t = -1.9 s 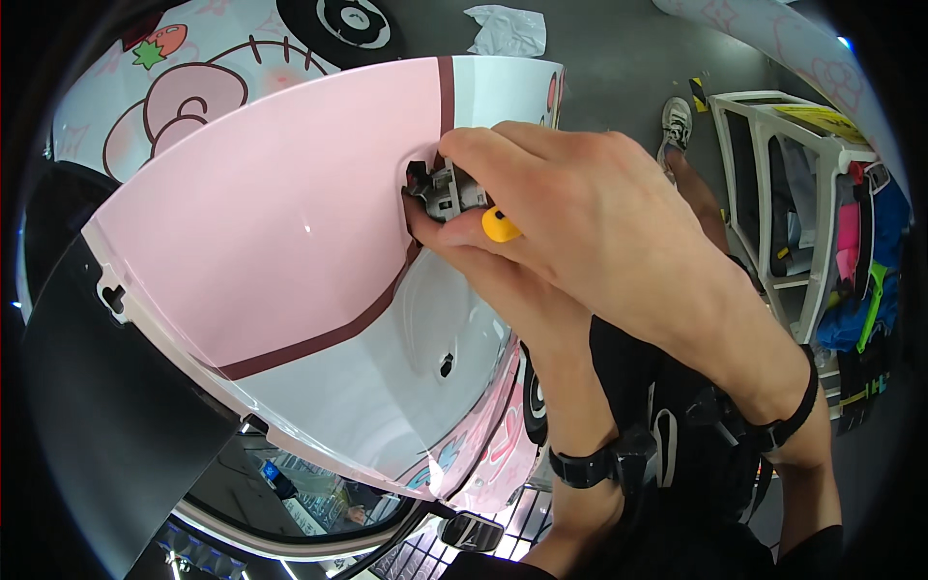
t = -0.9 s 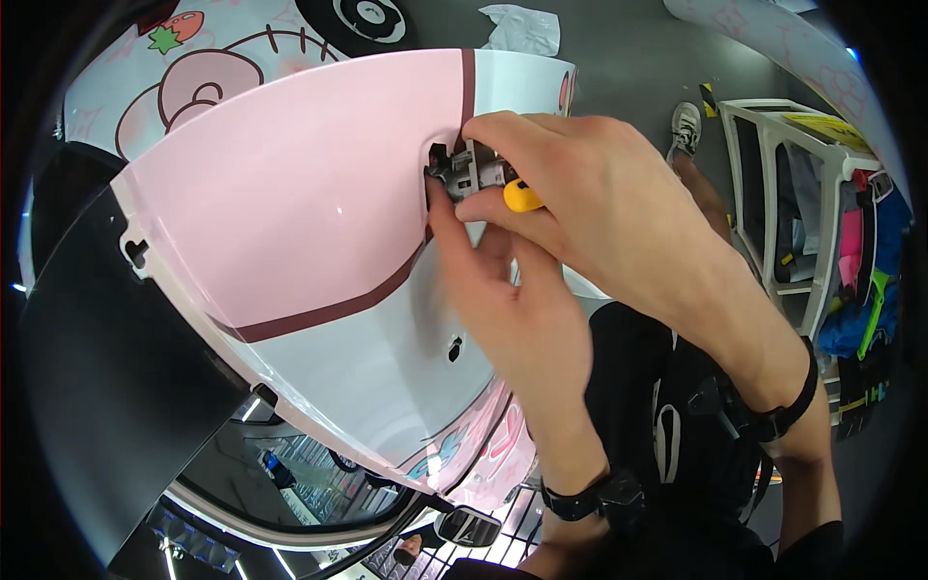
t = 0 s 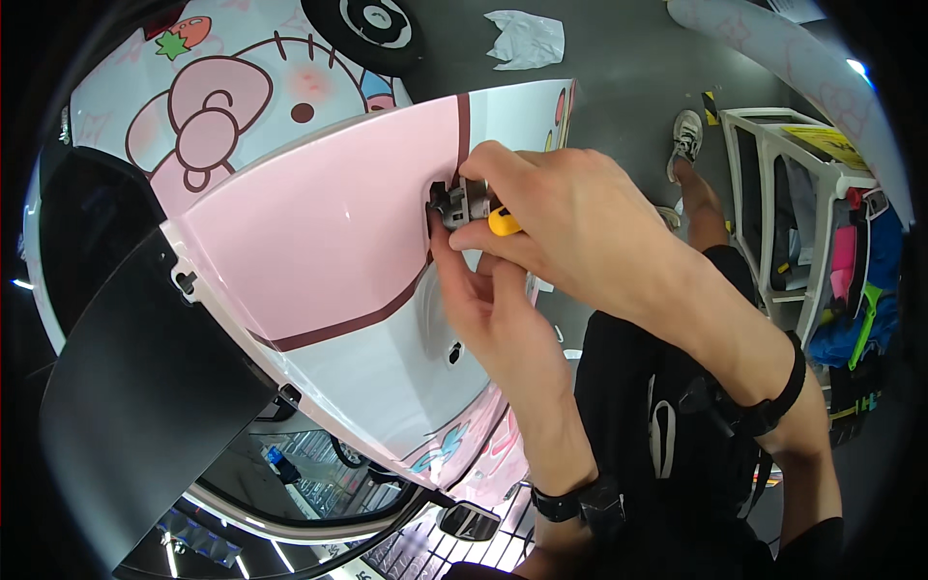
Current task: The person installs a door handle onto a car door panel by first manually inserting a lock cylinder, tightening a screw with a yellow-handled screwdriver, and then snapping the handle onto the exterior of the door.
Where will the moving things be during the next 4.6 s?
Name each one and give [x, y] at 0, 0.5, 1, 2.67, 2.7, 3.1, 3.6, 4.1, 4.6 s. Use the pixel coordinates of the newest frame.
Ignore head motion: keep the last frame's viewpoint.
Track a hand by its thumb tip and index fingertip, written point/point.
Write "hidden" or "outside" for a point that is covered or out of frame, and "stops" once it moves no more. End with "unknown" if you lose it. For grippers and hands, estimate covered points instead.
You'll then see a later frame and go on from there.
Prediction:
yellow-handled screwdriver: [503, 222] [527, 213] [532, 207] [532, 244] [531, 249] [556, 250] [725, 392] hidden hidden
metal lock cylinder: [464, 203] [474, 201] [484, 197] [467, 218] stops
left hand: [507, 243]/[442, 208] [517, 270]/[459, 202] [532, 245]/[452, 200] [506, 308]/[479, 264] [497, 324]/[475, 283] [348, 424]/[344, 398] [682, 403]/[695, 360] [554, 431]/[564, 415] [585, 391]/[588, 363]
right hand: [472, 232]/[505, 188] [493, 236]/[503, 180] [493, 242]/[512, 180] [481, 243]/[486, 211] [480, 244]/[483, 213] [527, 247]/[531, 192] [712, 389]/[701, 320] [773, 338]/[774, 303] [838, 238]/[849, 226]

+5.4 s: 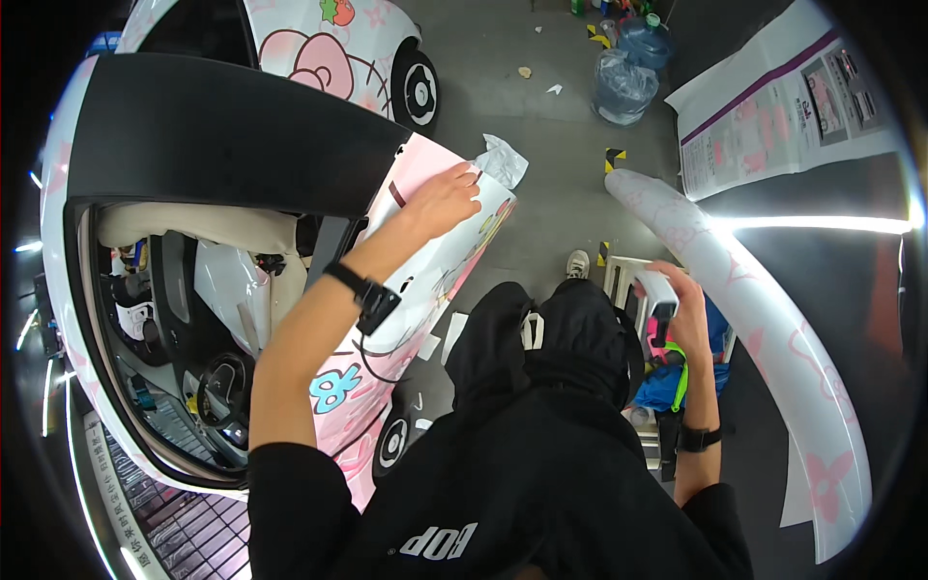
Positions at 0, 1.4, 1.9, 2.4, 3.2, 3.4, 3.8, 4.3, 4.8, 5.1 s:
pink and white car door: [380, 268] [368, 286] stops
white door handle: [657, 297] [444, 267] [498, 326] [493, 308] [460, 287] [459, 284] [457, 287] [441, 264] stops
left hand: [460, 212]/[472, 205] [483, 207]/[490, 199] [480, 208]/[482, 200] [480, 205]/[479, 197] [481, 203]/[490, 192] stops
right hand: [651, 293]/[648, 276] [448, 259]/[463, 245] [531, 312]/[491, 306] [494, 294]/[473, 298] [459, 279]/[444, 286] [462, 273]/[445, 282] [459, 277]/[439, 284] [440, 252]/[433, 279] [444, 240]/[452, 252] [451, 225]/[467, 221]

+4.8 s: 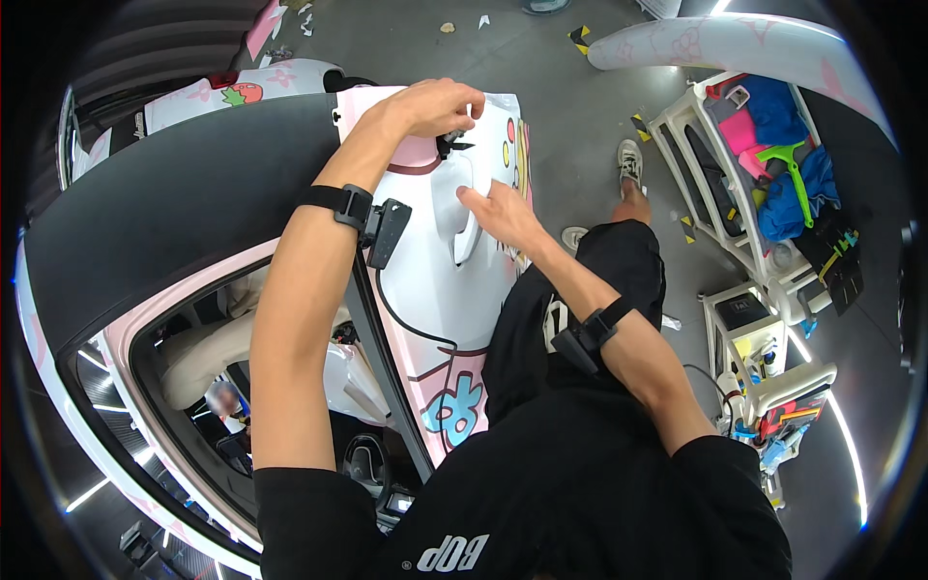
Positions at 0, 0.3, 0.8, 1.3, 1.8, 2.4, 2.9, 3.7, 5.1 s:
metal lock cylinder: [454, 136] [454, 136] [454, 136] [454, 136] [454, 136] [459, 133] [461, 132] [463, 141] [469, 124]
pink and white car door: [406, 275] [410, 283] [397, 257] [399, 258] [399, 250] [405, 245] [412, 245] [406, 248] [391, 252]
white door handle: [477, 206] [468, 205] [465, 204] [459, 207] [469, 198] [469, 198] [469, 198] [459, 193] [428, 206]
left hand: [469, 125]/[469, 115] [473, 125]/[469, 114] [394, 138]/[404, 117] [389, 282]/[333, 239] [390, 284]/[353, 242] [399, 293]/[360, 255] [398, 302]/[359, 265] [393, 293]/[356, 259] [395, 269]/[358, 234]
right hand: [465, 189]/[485, 199] [458, 168]/[474, 157] [451, 167]/[470, 169] [457, 156]/[466, 178] [472, 117]/[475, 139] [468, 125]/[463, 128] [475, 139]/[462, 116] [478, 129]/[467, 136] [470, 126]/[476, 126]

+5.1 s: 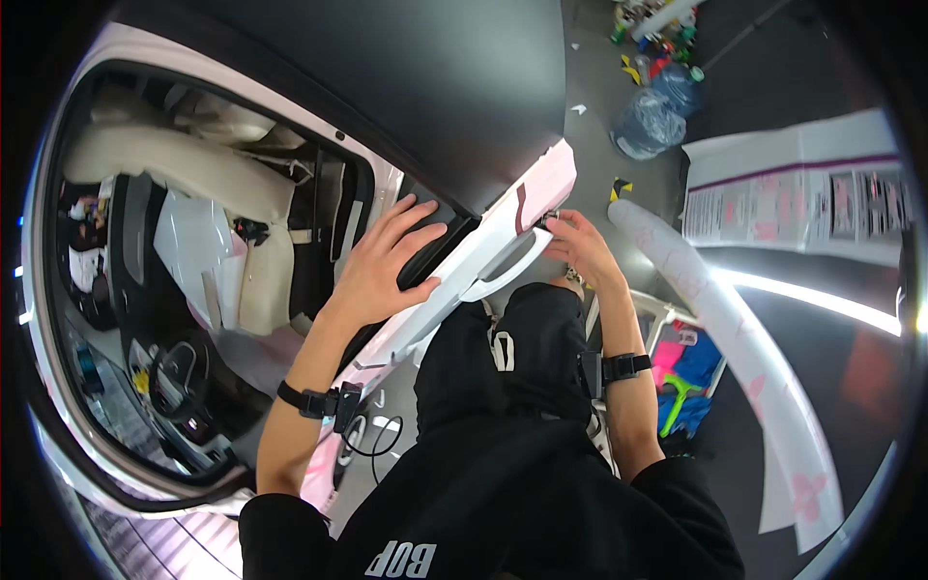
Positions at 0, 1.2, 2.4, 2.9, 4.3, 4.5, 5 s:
pink and white car door: [450, 268] [439, 279] [445, 253] [446, 266] [458, 310] [466, 310] [443, 290]
left hand: [430, 277]/[439, 229] [502, 276]/[501, 276] [476, 283]/[485, 262] [469, 283]/[483, 261] [476, 298]/[504, 257] [478, 301]/[507, 260] [465, 293]/[486, 244]
right hand: [552, 220]/[546, 216] [559, 237]/[564, 221] outside outside/[293, 18] [299, 3]/[287, 83] [289, 16]/[282, 97] [326, 130]/[327, 186]

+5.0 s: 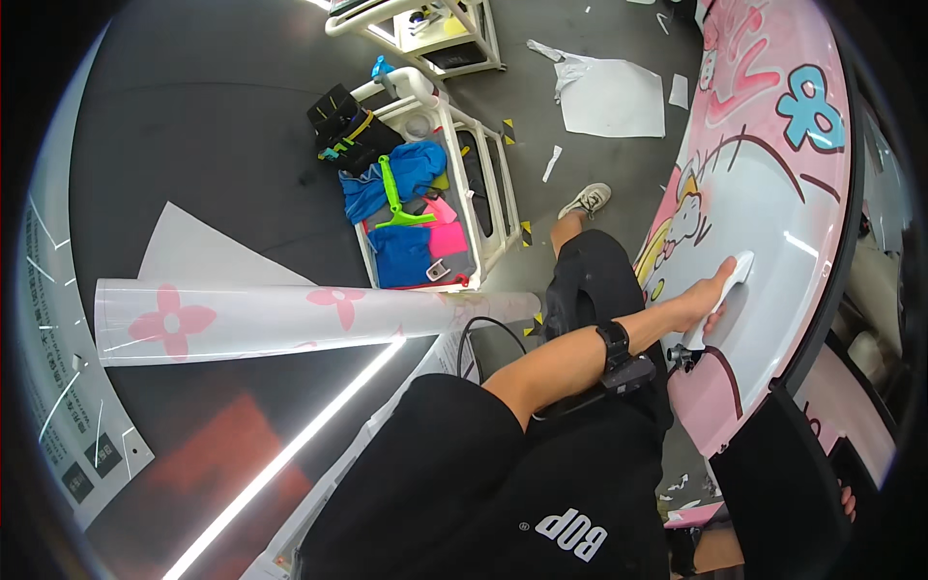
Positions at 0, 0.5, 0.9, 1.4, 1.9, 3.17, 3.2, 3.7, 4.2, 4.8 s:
pink and white car door: [783, 304] [788, 300] [784, 304] [756, 335] [729, 304] [791, 309] [791, 308] [779, 323] stops
white door handle: [718, 299] [719, 299] [718, 300] [718, 300] [718, 300] [722, 310] [724, 307] [710, 306] [509, 255] [374, 167]
thin black gasket: hidden hidden hidden hidden hidden [824, 322] [824, 321] [813, 306] [789, 311] [668, 316]
left hand: [729, 255]/[719, 309] [731, 258]/[725, 309] [461, 182]/[461, 183] [414, 189]/[409, 199] [513, 135]/[504, 137] [823, 327]/[822, 321] [823, 325]/[822, 320] [819, 305]/[821, 310] [790, 326]/[787, 337] [679, 319]/[669, 318]
right hand: [845, 469]/[854, 434] [841, 458]/[849, 424] [837, 455]/[846, 422] [814, 507]/[826, 482] [723, 550]/[735, 536] [687, 329]/[687, 317] [687, 324]/[688, 314] [681, 307]/[675, 303] [473, 268]/[476, 272] [370, 188]/[353, 181]

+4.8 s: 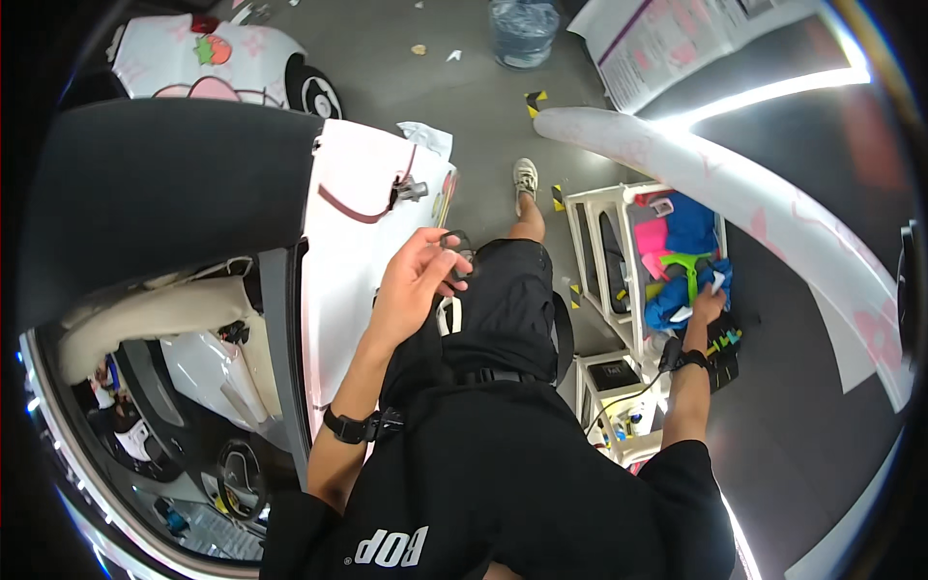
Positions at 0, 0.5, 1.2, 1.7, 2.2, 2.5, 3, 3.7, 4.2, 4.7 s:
thin black gasket: [457, 249] [446, 244] [446, 214] [428, 186] [416, 196] [413, 201] [415, 198] [417, 194] [423, 201] [440, 209]
left hand: [446, 254]/[453, 244] [438, 246]/[448, 237] [442, 236]/[441, 222] [434, 225]/[440, 215] [418, 199]/[436, 189] [419, 196]/[431, 198] [428, 201]/[436, 202] [421, 216]/[418, 211] [429, 218]/[425, 214] [421, 232]/[423, 222]
right hand: [707, 278]/[720, 287] [571, 230]/[566, 212] [455, 204]/[452, 198] [437, 180]/[431, 177] [426, 185]/[420, 180] [424, 182]/[419, 178] [426, 181]/[421, 177] [422, 175]/[419, 171] [436, 183]/[431, 178] [458, 194]/[453, 187]

